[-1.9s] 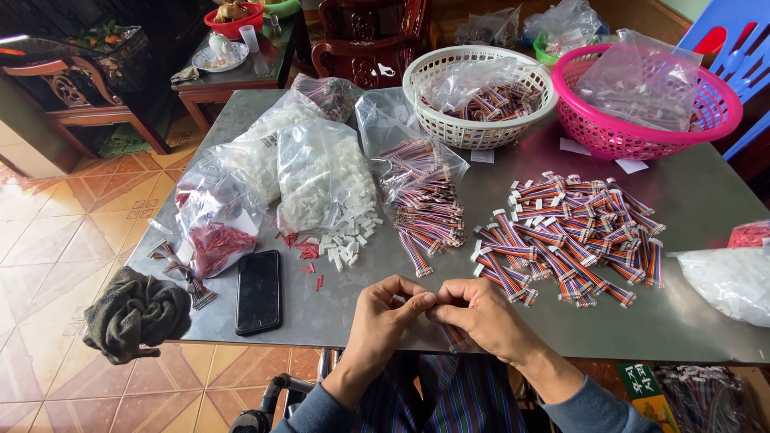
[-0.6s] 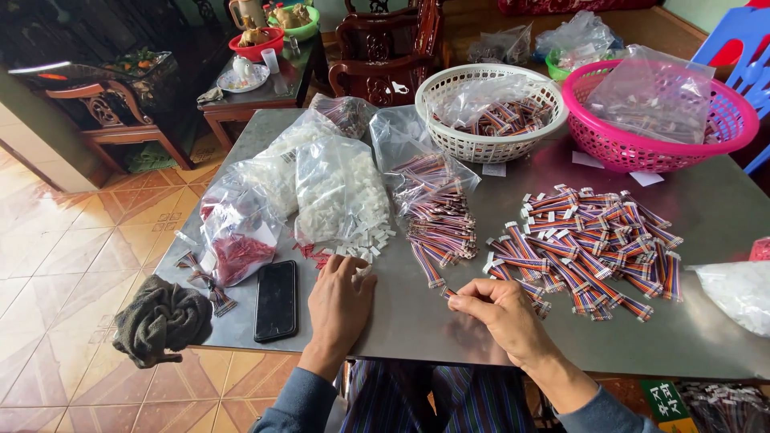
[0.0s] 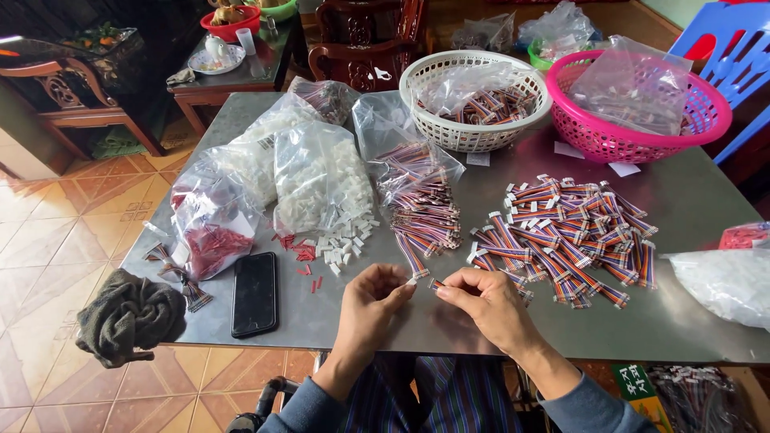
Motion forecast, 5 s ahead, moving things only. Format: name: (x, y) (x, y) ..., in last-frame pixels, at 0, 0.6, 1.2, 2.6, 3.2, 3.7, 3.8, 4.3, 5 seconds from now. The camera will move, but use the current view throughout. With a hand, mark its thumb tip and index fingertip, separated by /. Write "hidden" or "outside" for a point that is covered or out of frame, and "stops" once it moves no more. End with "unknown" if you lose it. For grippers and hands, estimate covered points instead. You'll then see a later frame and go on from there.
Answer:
small white plastic connector: (411, 281) (420, 279) (423, 285) (429, 295) (425, 291) (426, 292) (423, 291) (421, 288) (423, 283)
left hand: (412, 286)/(407, 280) (418, 287)/(421, 276) (416, 283)/(424, 276) (424, 295)/(430, 287) (419, 293)/(427, 284) (422, 296)/(427, 284) (419, 294)/(425, 283) (415, 291)/(422, 279) (423, 285)/(426, 296)
right hand: (439, 289)/(443, 305) (436, 288)/(429, 293) (434, 293)/(431, 301) (437, 299)/(439, 311) (431, 295)/(436, 307) (432, 296)/(433, 304) (429, 295)/(432, 302) (428, 297)/(423, 299) (428, 291)/(428, 303)

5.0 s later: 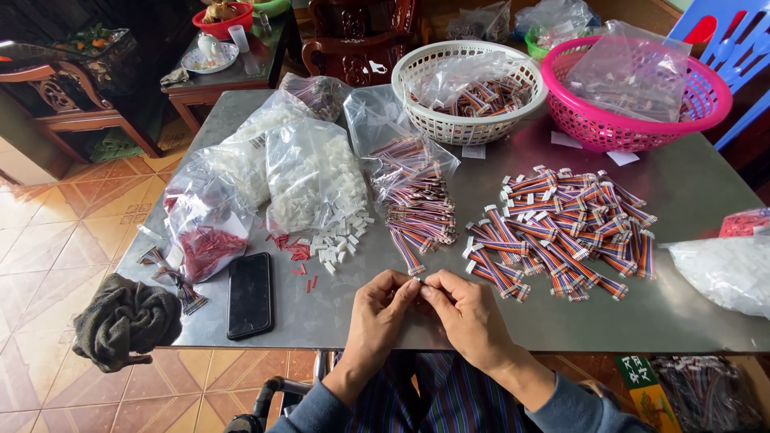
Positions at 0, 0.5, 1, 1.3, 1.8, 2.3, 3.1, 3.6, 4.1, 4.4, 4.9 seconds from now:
multicolored ribbon cable: (425, 292) (430, 293) (476, 267) (494, 262) hidden hidden hidden hidden hidden hidden hidden
small white plastic connector: (417, 280) (421, 281) (463, 263) (476, 262) hidden hidden hidden hidden hidden hidden hidden
multicolored ribbon cable: (404, 251) (404, 251) (404, 251) (394, 249) (391, 248) (389, 252) (432, 283) (433, 308) (431, 322) (430, 323) (415, 299)
left hand: (417, 283)/(420, 294) (414, 278)/(416, 296) (444, 290)/(437, 266) (395, 277)/(394, 274) (375, 262)/(383, 258) (388, 285)/(382, 257) (432, 310)/(417, 273) (426, 291)/(420, 282) (422, 293)/(422, 297) (429, 296)/(419, 301) (409, 286)/(406, 297)
right hand: (423, 289)/(423, 301) (419, 291)/(420, 303) (468, 268)/(472, 273) (486, 265)/(495, 256) (456, 270)/(461, 244) (417, 297)/(425, 258) (422, 292)/(422, 292) (421, 293)/(421, 296) (416, 302)/(418, 316) (415, 305)/(421, 321) (415, 296)/(411, 304)

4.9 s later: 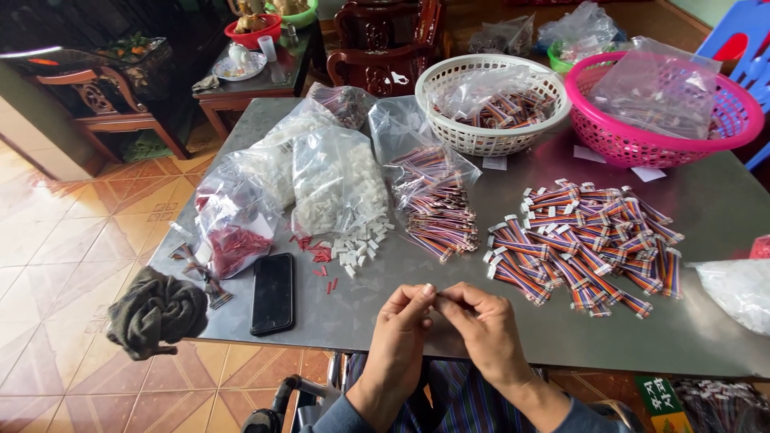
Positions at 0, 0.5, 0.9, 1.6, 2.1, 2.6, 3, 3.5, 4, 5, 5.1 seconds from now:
multicolored ribbon cable: (434, 303) (457, 279) (456, 283) (453, 292) (459, 296) (457, 304) (455, 301) (454, 298) (453, 298) (446, 299) (444, 303)
small white plastic connector: hidden hidden hidden (434, 286) (438, 290) (444, 298) (440, 294) (440, 294) (439, 294) (440, 287) (439, 287)
left hand: (429, 290)/(426, 301) (351, 272)/(356, 274) (381, 273)/(376, 275) (429, 283)/(436, 276) (434, 286)/(442, 282) (437, 298)/(444, 288) (433, 295)/(442, 289) (434, 293)/(443, 289) (435, 297)/(440, 286) (436, 285)/(437, 301) (432, 283)/(433, 299)
right hand: (435, 300)/(430, 307) (457, 282)/(454, 292) (456, 284)/(455, 297) (450, 294)/(448, 305) (450, 295)/(452, 307) (451, 300)/(452, 313) (449, 298)/(450, 311) (447, 297)/(447, 308) (446, 299)/(448, 309) (443, 293)/(442, 306) (437, 295)/(436, 310)

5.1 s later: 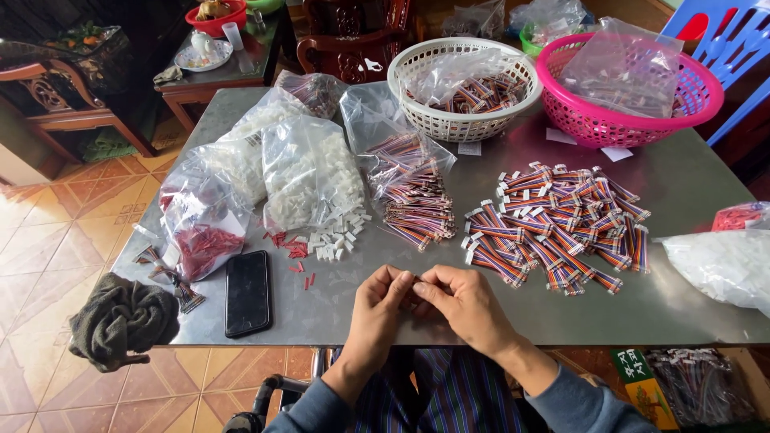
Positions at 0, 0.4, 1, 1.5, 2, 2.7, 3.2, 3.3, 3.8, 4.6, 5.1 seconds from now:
multicolored ribbon cable: hidden hidden (391, 237) (366, 243) (424, 263) (430, 272) (427, 297) (423, 308) (432, 319) (430, 270) (426, 276)
left hand: (409, 274)/(410, 291) (421, 275)/(420, 292) (395, 266)/(397, 265) (337, 262)/(347, 261) (423, 282)/(412, 253) (430, 299)/(410, 252) (420, 280)/(417, 270) (418, 280)/(416, 285) (424, 288)/(420, 293) (342, 262)/(328, 253) (372, 268)/(366, 272)
right hand: (413, 287)/(414, 301) (423, 286)/(424, 298) (440, 273)/(436, 242) (418, 285)/(423, 242) (422, 277)/(420, 280) (422, 279)/(420, 283) (417, 287)/(417, 296) (409, 296)/(415, 311) (416, 303)/(417, 313) (430, 272)/(426, 282) (424, 277)/(425, 290)

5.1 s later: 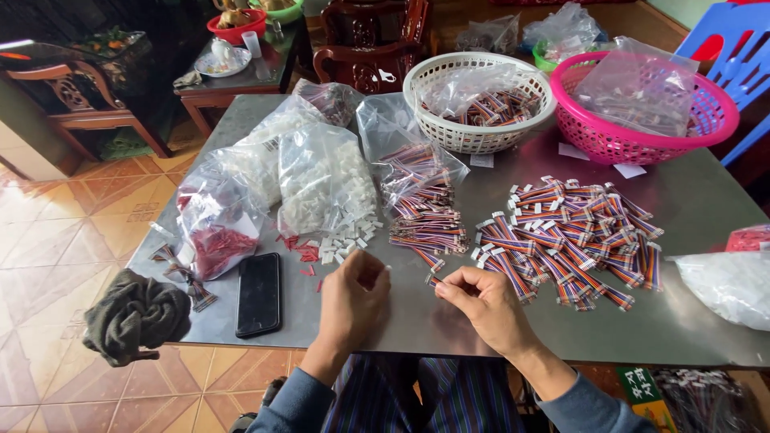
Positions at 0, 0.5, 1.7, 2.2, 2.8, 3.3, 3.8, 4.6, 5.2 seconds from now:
left hand: (385, 275)/(380, 279) (421, 282)/(418, 283) (422, 285)/(432, 276) (424, 293)/(434, 282) (422, 292)/(429, 279) (422, 291)/(430, 279) (422, 292)/(428, 279) (422, 279)/(426, 293) (420, 277)/(423, 298)

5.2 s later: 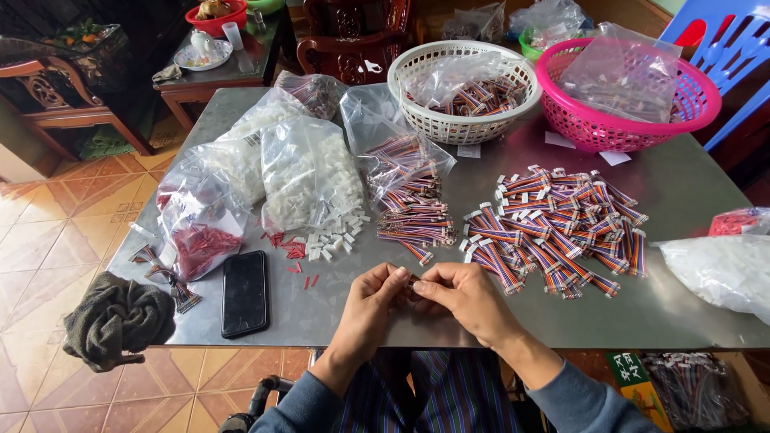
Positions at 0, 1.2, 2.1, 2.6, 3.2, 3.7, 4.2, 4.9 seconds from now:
multicolored ribbon cable: (421, 289) (498, 249) hidden hidden hidden hidden hidden hidden
small white plastic connector: (410, 278) (482, 240) hidden hidden hidden hidden hidden hidden
multicolored ribbon cable: hidden hidden (359, 251) (422, 263) (429, 280) (423, 276) (429, 284) (436, 277)
left hand: (405, 270)/(409, 291) (433, 272)/(428, 260) (349, 272)/(353, 273) (425, 292)/(408, 256) (420, 303)/(414, 259) (430, 298)/(409, 249) (432, 312)/(410, 248) (438, 306)/(409, 289)
right hand: (413, 286)/(412, 296) (486, 254)/(500, 260) (427, 275)/(431, 242) (417, 289)/(415, 293) (422, 279)/(430, 292) (415, 291)/(417, 300) (422, 280)/(426, 286) (429, 274)/(434, 283)

